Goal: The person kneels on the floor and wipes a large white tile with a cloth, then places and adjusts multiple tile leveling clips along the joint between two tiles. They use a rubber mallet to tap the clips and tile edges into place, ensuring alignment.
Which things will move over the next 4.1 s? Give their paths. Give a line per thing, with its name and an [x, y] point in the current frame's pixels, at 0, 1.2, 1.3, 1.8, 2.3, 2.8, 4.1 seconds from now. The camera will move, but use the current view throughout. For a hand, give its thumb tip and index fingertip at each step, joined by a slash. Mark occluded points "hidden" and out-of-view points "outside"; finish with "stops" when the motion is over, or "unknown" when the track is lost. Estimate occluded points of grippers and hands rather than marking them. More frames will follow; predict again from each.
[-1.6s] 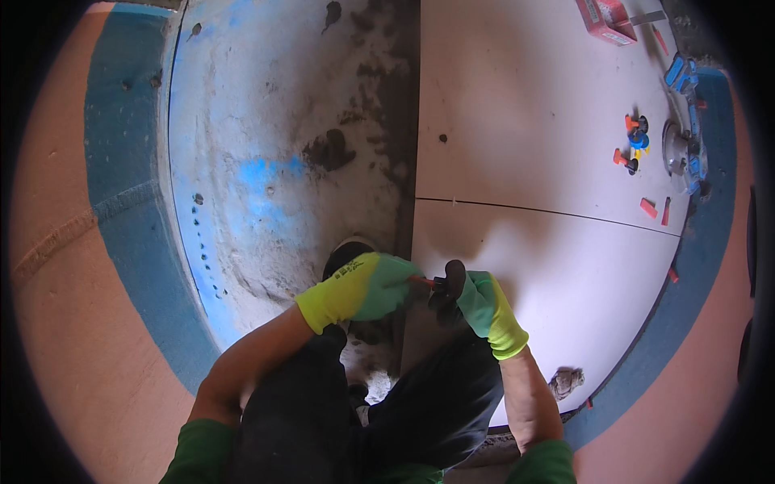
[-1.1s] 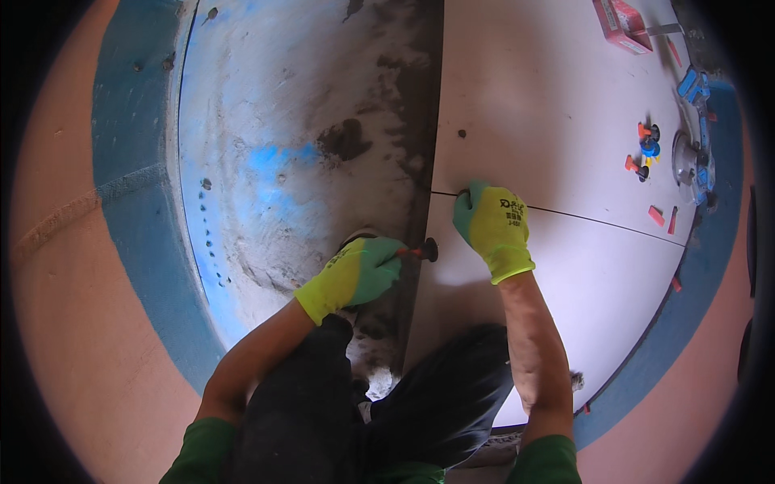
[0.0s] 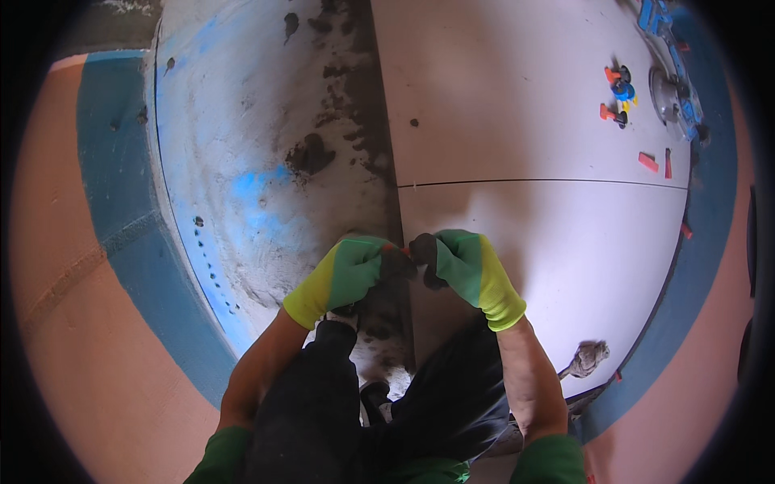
black and orange tile leveler: [412, 253] [442, 185] [439, 186] [439, 186] [439, 187] [437, 192] [447, 186]
left hand: [377, 263]/[390, 254] [421, 201]/[403, 197] [403, 206]/[383, 203] [393, 182]/[378, 196] [441, 197]/[431, 209] [434, 193]/[423, 211] [436, 215]/[437, 201]
right hand: [431, 249]/[422, 247] [503, 171]/[507, 195] [511, 175]/[514, 201] [492, 198]/[496, 210] [445, 205]/[445, 186] [440, 198]/[434, 185] [438, 199]/[450, 188]

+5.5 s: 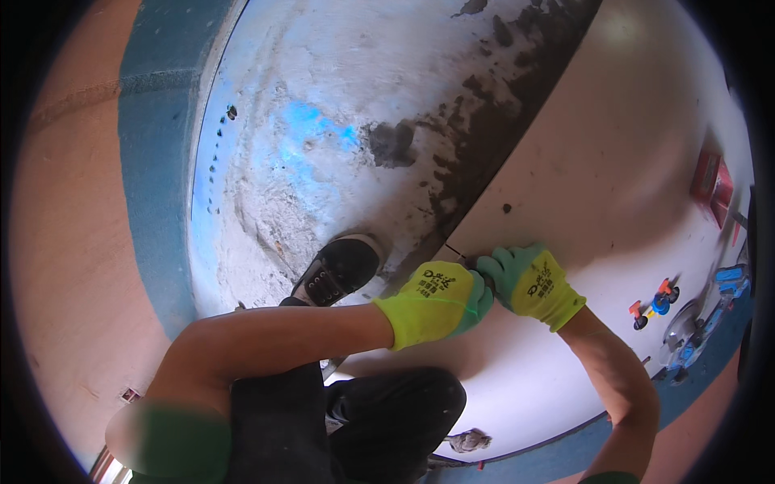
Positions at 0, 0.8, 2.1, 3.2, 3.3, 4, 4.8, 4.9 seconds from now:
black and orange tile leveler: [638, 315] [638, 315] [638, 315] [638, 303] [627, 295] [605, 281] [592, 291] [592, 291]
left hand: [456, 307]/[469, 297] [463, 295]/[468, 285] [524, 354]/[563, 346] [620, 294]/[632, 290] [615, 280]/[624, 277] [595, 267]/[604, 260] [580, 273]/[591, 269] [581, 273]/[591, 269]
right hand: [486, 278]/[489, 273] [477, 268]/[480, 254] [514, 378]/[497, 378] [543, 365]/[529, 358] [543, 366]/[530, 358] unknown

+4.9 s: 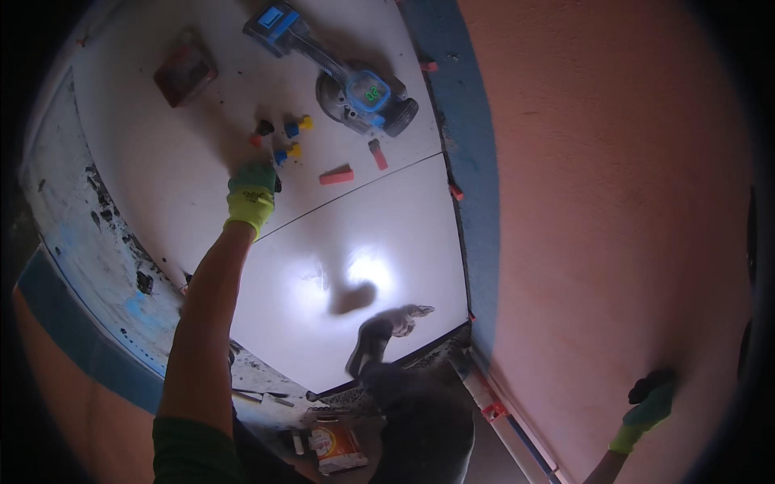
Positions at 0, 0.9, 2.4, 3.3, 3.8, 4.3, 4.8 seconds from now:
black and orange tile leveler: [276, 184] [265, 182] [332, 278] [311, 315] [315, 315] [324, 232] [323, 233]
left hand: [262, 187]/[264, 176] [250, 195]/[254, 181] [332, 283]/[321, 284] [312, 322]/[300, 322] [316, 324]/[305, 326] [320, 238]/[317, 233] [319, 239]/[316, 234]
right hand: [664, 382]/[656, 376] [549, 292]/[551, 300] [564, 297]/[561, 296] [544, 285]/[542, 282] [398, 183]/[399, 182] [402, 194]/[419, 187] [403, 198]/[409, 198]

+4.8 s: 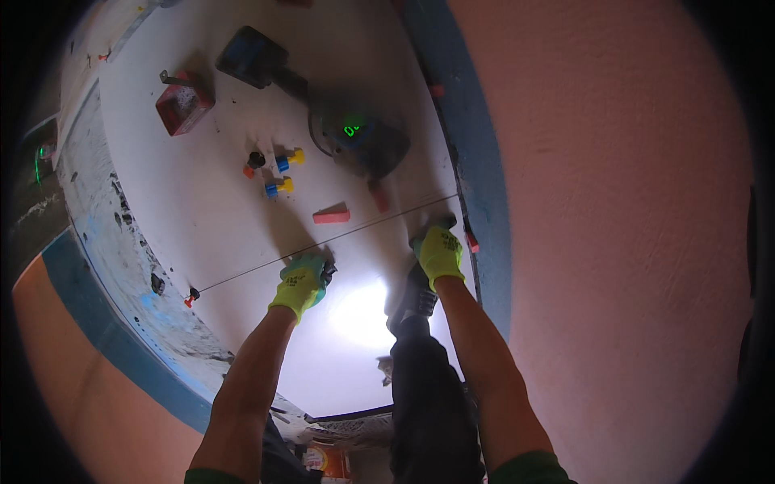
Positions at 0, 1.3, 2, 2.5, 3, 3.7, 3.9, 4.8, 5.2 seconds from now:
black and orange tile leveler: [328, 269] [415, 250] [441, 214] [442, 206] [437, 206] hidden hidden hidden hidden
left hand: [323, 274]/[322, 268] [406, 263]/[408, 259] [460, 248]/[454, 236] [443, 221]/[441, 223] [434, 205]/[439, 224] [445, 222]/[441, 218] [448, 218]/[442, 216] [445, 223]/[442, 217] [448, 210]/[446, 211]
right hand: [419, 241]/[427, 241] [447, 241]/[432, 237] [446, 212]/[435, 219] [449, 207]/[432, 208] [444, 209]/[432, 211] [438, 221]/[435, 206] [448, 216]/[442, 210] [447, 206]/[435, 206] [452, 200]/[435, 198]

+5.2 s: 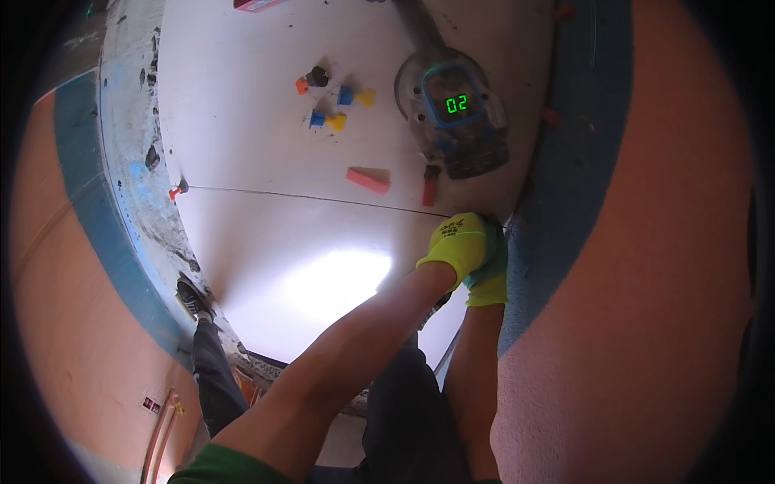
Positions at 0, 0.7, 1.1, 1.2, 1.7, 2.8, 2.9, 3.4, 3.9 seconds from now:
blue and yellow tile leveler: [355, 97] [355, 97] [355, 97] [355, 97] [370, 95] [394, 219] [388, 216] [373, 212] [365, 206]
left hand: [488, 235]/[483, 233] [489, 241]/[483, 235] [490, 240]/[477, 227] [488, 238]/[476, 226] [350, 113]/[358, 90] [269, 222]/[252, 193] [249, 220]/[225, 197] [326, 251]/[324, 235] [342, 233]/[352, 236]
right hand: [491, 222]/[477, 212] [489, 231]/[476, 219] [492, 233]/[478, 221] [495, 233]/[480, 221] [453, 233]/[422, 230] [405, 233]/[412, 229] [400, 229]/[406, 231] [386, 240]/[387, 237] [376, 230]/[375, 220]

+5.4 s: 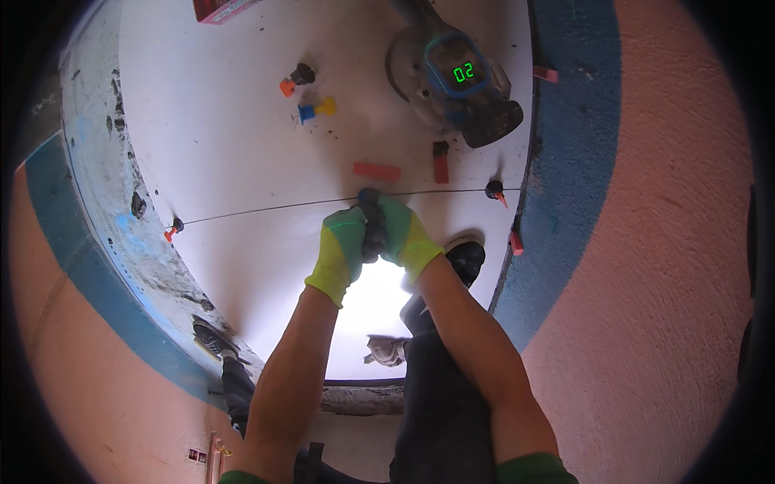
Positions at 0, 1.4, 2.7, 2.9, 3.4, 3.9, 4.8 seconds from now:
blue and yellow tile leveler: [317, 110] [317, 110] [317, 110] [317, 110] [317, 110] [317, 110] [305, 221]
left hand: [362, 213]/[373, 219] [376, 210]/[368, 223] [373, 212]/[367, 222] [373, 212]/[367, 222] [371, 208]/[374, 227] [368, 205]/[376, 230] [321, 223]/[317, 208]
right hand: [372, 194]/[361, 202] [387, 196]/[379, 207] [372, 186]/[376, 206] [368, 187]/[366, 200] [382, 190]/[366, 201] [383, 192]/[367, 201] [335, 220]/[324, 196]

